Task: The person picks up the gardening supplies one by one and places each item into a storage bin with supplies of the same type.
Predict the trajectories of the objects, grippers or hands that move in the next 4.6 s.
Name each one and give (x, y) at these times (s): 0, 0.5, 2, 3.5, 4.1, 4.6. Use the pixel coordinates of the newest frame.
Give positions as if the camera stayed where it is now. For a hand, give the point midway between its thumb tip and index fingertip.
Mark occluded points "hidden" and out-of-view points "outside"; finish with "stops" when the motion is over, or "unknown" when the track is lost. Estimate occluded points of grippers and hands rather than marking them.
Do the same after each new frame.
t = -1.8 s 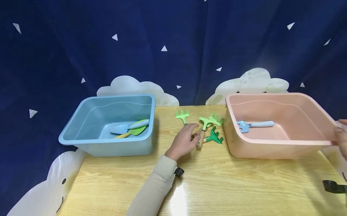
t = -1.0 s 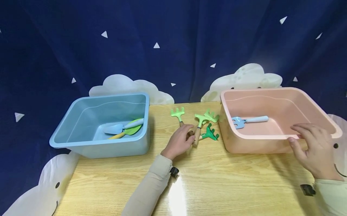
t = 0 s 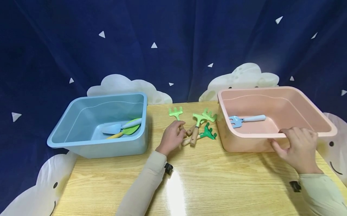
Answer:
light green toy rake with wooden handle: (178, 120) (178, 119) (179, 119) (182, 121) (185, 108) (192, 103)
left hand: (187, 125) (185, 123) (178, 119) (181, 125) (185, 114) (191, 109)

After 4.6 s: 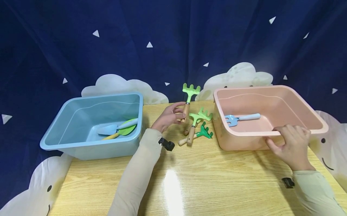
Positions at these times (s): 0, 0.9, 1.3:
light green toy rake with wooden handle: (188, 103) (208, 89) (217, 85)
left hand: (187, 109) (205, 95) (214, 90)

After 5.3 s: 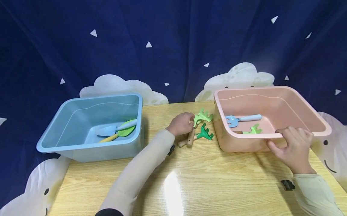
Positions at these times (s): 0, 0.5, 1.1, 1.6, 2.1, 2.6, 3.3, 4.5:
light green toy rake with wooden handle: (194, 128) (193, 127) (193, 126) (192, 126) (190, 124) (188, 117) (186, 111) (202, 93)
left hand: (196, 120) (197, 133) (197, 133) (196, 132) (191, 127) (189, 119) (186, 116) (203, 98)

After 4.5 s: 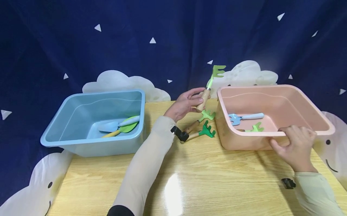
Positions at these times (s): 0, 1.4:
light green toy rake with wooden handle: (208, 89) (255, 93)
left hand: (206, 95) (251, 98)

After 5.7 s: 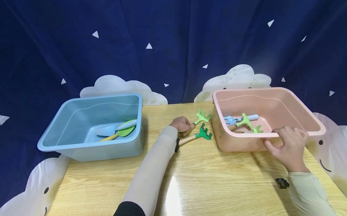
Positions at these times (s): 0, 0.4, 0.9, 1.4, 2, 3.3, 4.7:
light green toy rake with wooden handle: (195, 124) (194, 123) (188, 119) (188, 120) (189, 121) (189, 121) (186, 105)
left hand: (192, 128) (188, 128) (186, 124) (188, 123) (186, 123) (187, 125) (184, 110)

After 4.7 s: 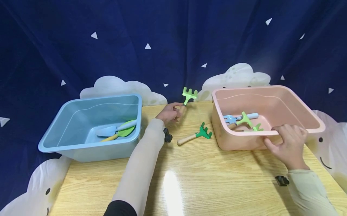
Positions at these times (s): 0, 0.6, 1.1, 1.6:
light green toy rake with wooden handle: (185, 104) (188, 93) (195, 87) (207, 82)
left hand: (184, 110) (187, 98) (193, 92) (203, 88)

